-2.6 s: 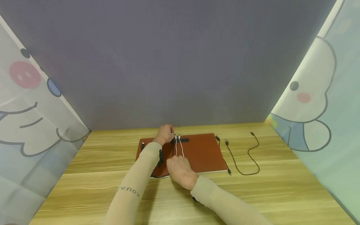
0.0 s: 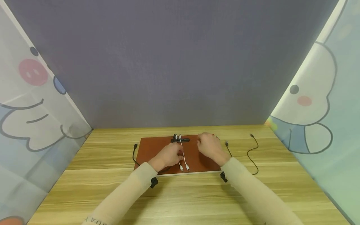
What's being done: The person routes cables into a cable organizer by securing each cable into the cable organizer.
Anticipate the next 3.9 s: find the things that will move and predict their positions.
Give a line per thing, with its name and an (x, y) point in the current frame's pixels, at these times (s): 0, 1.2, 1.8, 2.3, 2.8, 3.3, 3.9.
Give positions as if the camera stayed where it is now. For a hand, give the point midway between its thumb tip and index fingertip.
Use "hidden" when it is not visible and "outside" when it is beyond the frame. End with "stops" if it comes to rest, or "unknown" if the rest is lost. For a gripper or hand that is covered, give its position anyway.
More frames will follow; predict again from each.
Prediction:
left hand: (183, 160) (187, 175) stops
right hand: (198, 144) (217, 138) (218, 141) (218, 139) (216, 135) (214, 133) (208, 133)

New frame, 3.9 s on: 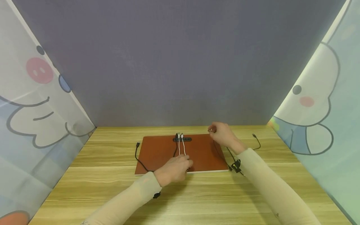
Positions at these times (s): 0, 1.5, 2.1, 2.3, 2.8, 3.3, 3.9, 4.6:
short thin black cable: (220, 152) (199, 150) (199, 148) (198, 148) (197, 146) (196, 147) (193, 148) (188, 149)
left hand: (187, 174) (201, 160) (203, 163) (202, 165) (199, 167) (197, 169) (194, 169) (190, 170)
right hand: (210, 132) (195, 132) (195, 127) (196, 126) (198, 124) (195, 123) (189, 126) (184, 130)

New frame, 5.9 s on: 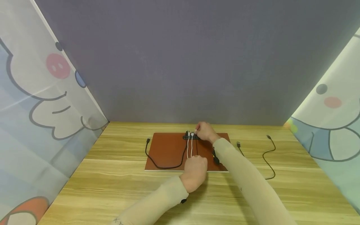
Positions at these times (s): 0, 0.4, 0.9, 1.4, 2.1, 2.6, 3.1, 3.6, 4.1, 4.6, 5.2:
long thin black cable: (274, 176) (274, 176) (274, 176) (274, 176) (274, 176) (274, 176) (274, 176) (264, 182) (264, 180) (266, 183) (258, 188)
left hand: (201, 173) (200, 175) (199, 175) (200, 175) (201, 175) (201, 175) (202, 176) (202, 176) (200, 176) (200, 177) (206, 167)
right hand: (195, 132) (195, 133) (195, 133) (199, 130) (213, 129) (227, 131) (238, 141) (241, 146) (238, 144) (233, 140) (223, 140)

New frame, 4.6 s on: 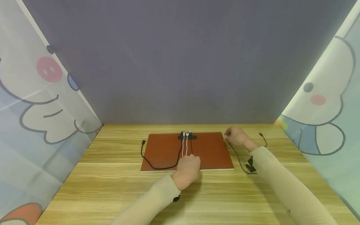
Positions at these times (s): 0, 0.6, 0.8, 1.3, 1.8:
long thin black cable: (254, 173) (243, 174) (237, 175) (225, 172) (218, 167)
left hand: (196, 175) (201, 166) (204, 165) (213, 162) (216, 161)
right hand: (226, 139) (217, 139) (212, 138) (204, 132) (204, 125)

